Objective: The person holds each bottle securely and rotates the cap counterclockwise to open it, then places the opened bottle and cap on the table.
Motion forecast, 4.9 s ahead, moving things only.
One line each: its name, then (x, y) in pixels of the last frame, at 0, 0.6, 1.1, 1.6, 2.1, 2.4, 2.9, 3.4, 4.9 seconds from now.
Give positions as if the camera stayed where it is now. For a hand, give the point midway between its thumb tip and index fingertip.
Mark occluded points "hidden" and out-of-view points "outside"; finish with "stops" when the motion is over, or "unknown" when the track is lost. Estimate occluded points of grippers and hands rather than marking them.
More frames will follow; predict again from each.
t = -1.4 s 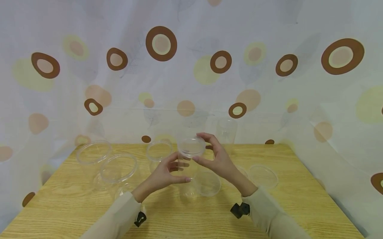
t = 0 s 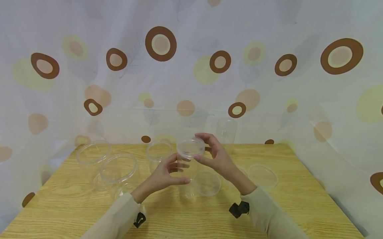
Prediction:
clear plastic bottle: (189, 174) (192, 179) (187, 173) (176, 167) (172, 170) stops
clear plastic screw cap: (191, 147) (198, 142) (209, 129) (206, 137) (200, 147) (199, 153) (198, 158) (196, 163) (196, 163)
left hand: (194, 166) (195, 171) (188, 168) (180, 165) (177, 165) (176, 166) (176, 169) (175, 168) (176, 140)
right hand: (199, 145) (202, 140) (212, 129) (210, 135) (202, 146) (201, 151) (198, 156) (196, 160) (208, 132)

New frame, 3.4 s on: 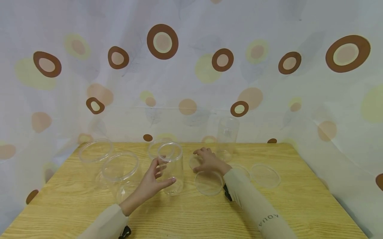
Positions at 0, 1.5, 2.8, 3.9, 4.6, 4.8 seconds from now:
left hand: (176, 167) (177, 140) (224, 143) (225, 136) stops
right hand: (197, 160) (210, 132) (241, 122) (236, 122) stops

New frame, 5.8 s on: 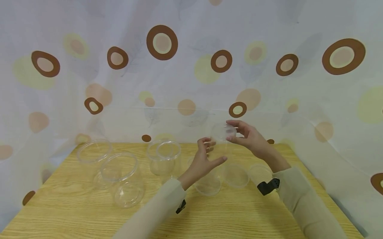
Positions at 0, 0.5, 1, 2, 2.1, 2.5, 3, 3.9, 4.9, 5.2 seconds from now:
clear plastic bottle: (220, 151) (213, 163) (211, 165) stops
clear plastic screw cap: (224, 131) (218, 141) (215, 141) stops
left hand: (222, 146) (218, 154) (216, 155) (217, 157) (217, 156) stops
right hand: (230, 130) (223, 139) (218, 140) (219, 141) (219, 140) (221, 139) (220, 140) (221, 139) (223, 136) (222, 139)

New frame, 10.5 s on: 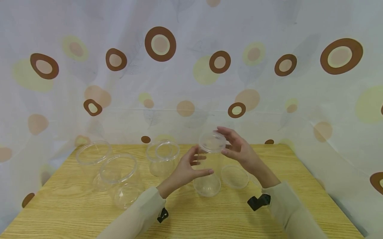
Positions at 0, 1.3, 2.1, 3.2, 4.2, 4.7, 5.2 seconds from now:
clear plastic bottle: (209, 169) (210, 170) (210, 160) (217, 147) stops
clear plastic screw cap: (213, 141) (220, 134) (241, 130) (242, 143) (241, 154) (243, 157) (244, 157)
left hand: (214, 156) (215, 158) (214, 148) (221, 140) (220, 142) stops
right hand: (222, 138) (225, 132) (243, 130) (244, 140) (240, 151) (242, 153) (243, 153)

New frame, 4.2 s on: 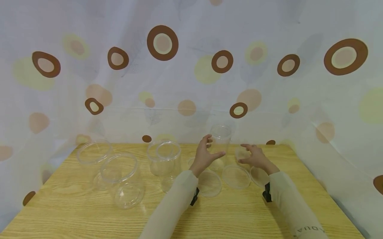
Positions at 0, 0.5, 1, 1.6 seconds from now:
left hand: (221, 142) (221, 143) (219, 142) (218, 133)
right hand: (242, 151) (243, 154) (245, 153) (249, 141)

